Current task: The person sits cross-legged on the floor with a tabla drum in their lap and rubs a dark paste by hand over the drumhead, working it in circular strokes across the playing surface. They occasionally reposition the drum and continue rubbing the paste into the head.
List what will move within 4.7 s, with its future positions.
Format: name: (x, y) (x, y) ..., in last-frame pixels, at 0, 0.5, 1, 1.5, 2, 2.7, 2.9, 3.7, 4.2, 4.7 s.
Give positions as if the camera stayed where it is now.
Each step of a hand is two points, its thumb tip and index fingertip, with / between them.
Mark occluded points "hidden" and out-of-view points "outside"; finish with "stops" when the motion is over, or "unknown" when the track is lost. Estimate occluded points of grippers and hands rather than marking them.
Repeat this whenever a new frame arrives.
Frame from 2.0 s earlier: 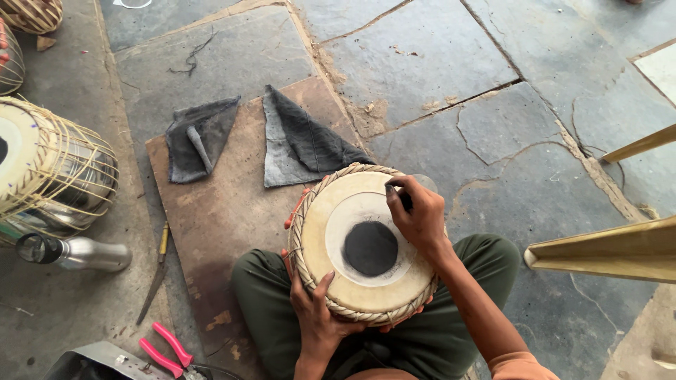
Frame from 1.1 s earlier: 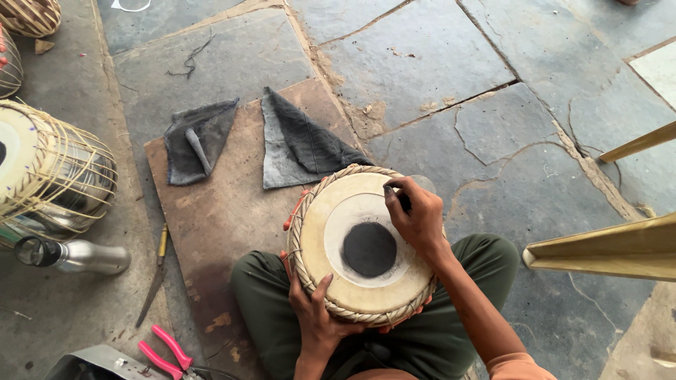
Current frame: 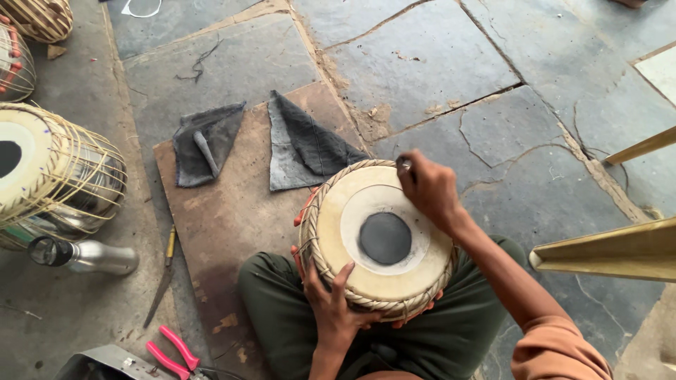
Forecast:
small dark rubbing stone: (407, 168) (404, 187) (402, 208) (409, 210) (408, 208) (408, 208) (406, 208) (397, 209) (405, 209) (404, 209)
left hand: (390, 310)/(351, 261) (396, 302)/(346, 250) (373, 320)/(326, 268) (372, 325)/(325, 272) (370, 324)/(323, 270) (371, 323)/(323, 271) (370, 323)/(323, 269) (364, 319)/(317, 262) (371, 318)/(323, 265) (370, 318)/(322, 265)
right hand: (390, 184)/(395, 181) (367, 240)/(367, 225) (392, 210)/(395, 204) (398, 205)/(398, 200) (397, 202)/(397, 197) (395, 201)/(395, 197) (393, 202)/(394, 195) (385, 202)/(386, 195) (392, 201)/(393, 193) (391, 201)/(392, 194)

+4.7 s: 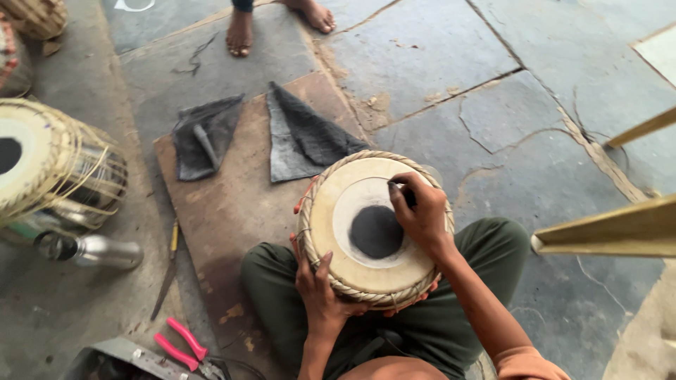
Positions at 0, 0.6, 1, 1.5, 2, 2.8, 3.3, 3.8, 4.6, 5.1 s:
small dark rubbing stone: (407, 194) (403, 196) (403, 196) (402, 196) (402, 196) (402, 196) (401, 195) (398, 197) (337, 227) (352, 180)
left hand: (375, 303)/(326, 252) (371, 304)/(323, 252) (368, 308)/(323, 251) (368, 308)/(324, 252) (368, 309)/(322, 253) (367, 309)/(323, 254) (367, 310)/(321, 255) (368, 310)/(322, 255) (389, 307)/(331, 254) (387, 300)/(346, 254)
right hand: (393, 187)/(394, 179) (390, 189)/(392, 182) (389, 191)/(390, 183) (388, 190)/(390, 184) (389, 191)/(391, 184) (389, 192)/(390, 184) (390, 192)/(390, 183) (388, 191)/(389, 182) (339, 241)/(331, 216) (347, 201)/(347, 187)

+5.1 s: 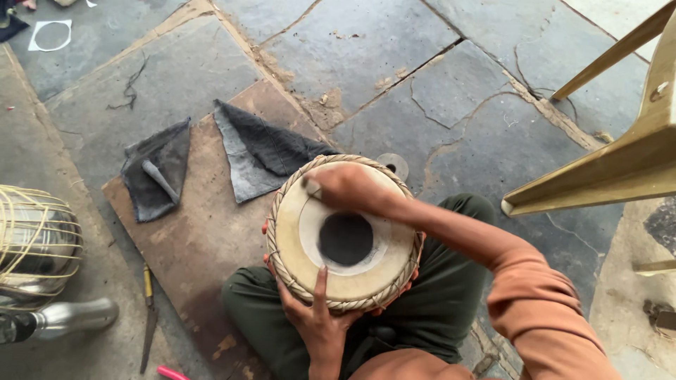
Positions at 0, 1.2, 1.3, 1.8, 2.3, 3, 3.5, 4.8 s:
small dark rubbing stone: (314, 188) (311, 200) (310, 201) hidden hidden (350, 183) (353, 153) (325, 179)
left hand: (371, 302)/(321, 266) (372, 300)/(309, 269) (372, 297)/(310, 264) (372, 309)/(289, 268) (351, 294)/(290, 269) (371, 300)/(322, 267) stops
right hand: (314, 210)/(311, 196) (305, 235)/(294, 219) (310, 238)/(291, 214) (326, 264)/(317, 259) (343, 295)/(332, 278) (341, 189)/(342, 182) (342, 169)/(344, 161) (322, 190)/(322, 178)

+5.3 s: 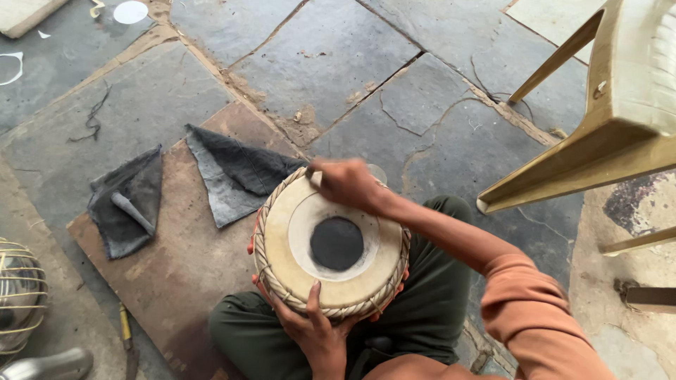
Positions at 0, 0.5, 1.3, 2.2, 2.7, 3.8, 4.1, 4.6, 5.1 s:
small dark rubbing stone: (316, 178) (311, 188) (326, 193) (308, 189) (311, 188) (313, 296) (324, 201) stops
right hand: (305, 194)/(306, 183) (301, 219)/(302, 206) (323, 216)/(317, 206) (304, 234)/(298, 218) (300, 204)/(302, 194) (321, 306)/(323, 293) (319, 207)/(329, 204) (325, 230)/(325, 226) (321, 253)/(322, 248)

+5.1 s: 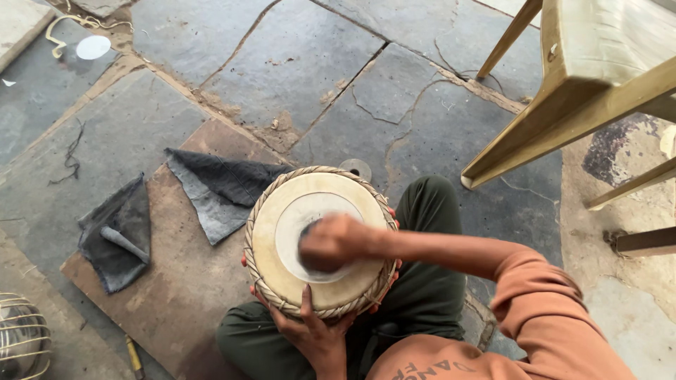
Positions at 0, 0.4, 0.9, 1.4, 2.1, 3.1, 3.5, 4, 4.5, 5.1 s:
small dark rubbing stone: (311, 206) (312, 208) (299, 252) (307, 269) hidden (318, 280) (310, 276) (311, 223) (312, 175) (303, 195)
left hand: (358, 303)/(303, 287) (359, 301)/(304, 288) (361, 294)/(302, 278) (361, 291)/(302, 274) (355, 302)/(290, 291) (355, 292)/(302, 272) (360, 288)/(299, 272) (360, 287)/(302, 273) (359, 294)/(302, 283) (336, 294)/(299, 280)
right hand: (315, 252)/(315, 247) (305, 223)/(308, 214) (304, 250)/(299, 239) (299, 262)/(293, 249) (271, 188)/(277, 180) (314, 264)/(295, 245) (308, 261)/(292, 241) (306, 208)/(299, 190) (300, 189)/(298, 174) (312, 278)/(305, 267)

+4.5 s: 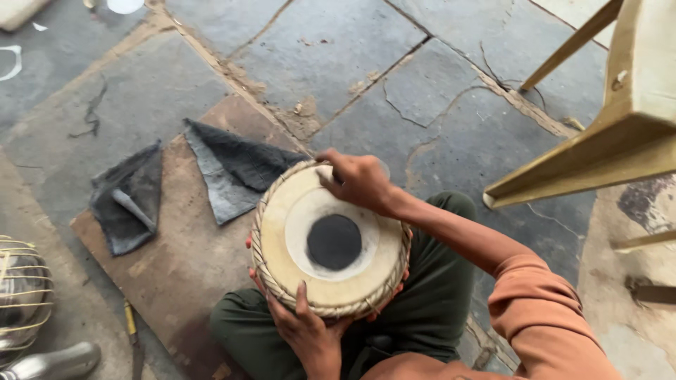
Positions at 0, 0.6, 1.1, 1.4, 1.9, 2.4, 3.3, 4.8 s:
tabla drum with braided rim and orange pegs: (331, 239) (331, 232) (328, 246) (327, 246) (325, 246) (324, 250) stops
small dark rubbing stone: (330, 174) (317, 192) (308, 206) (323, 285) (348, 254) hidden hidden hidden
left hand: (359, 302)/(302, 283) (335, 296)/(299, 279) (353, 317)/(302, 292) (342, 280)/(320, 268) (357, 258)/(351, 253) (362, 228)/(353, 236) (312, 221)/(309, 227) (331, 225)/(327, 231)
right hand: (315, 187)/(316, 171) (313, 278)/(308, 266) (302, 218)/(304, 202) (331, 255)/(303, 215) (377, 234)/(376, 220) (389, 226)/(399, 200) (397, 236)/(398, 219) (400, 233)/(398, 217)

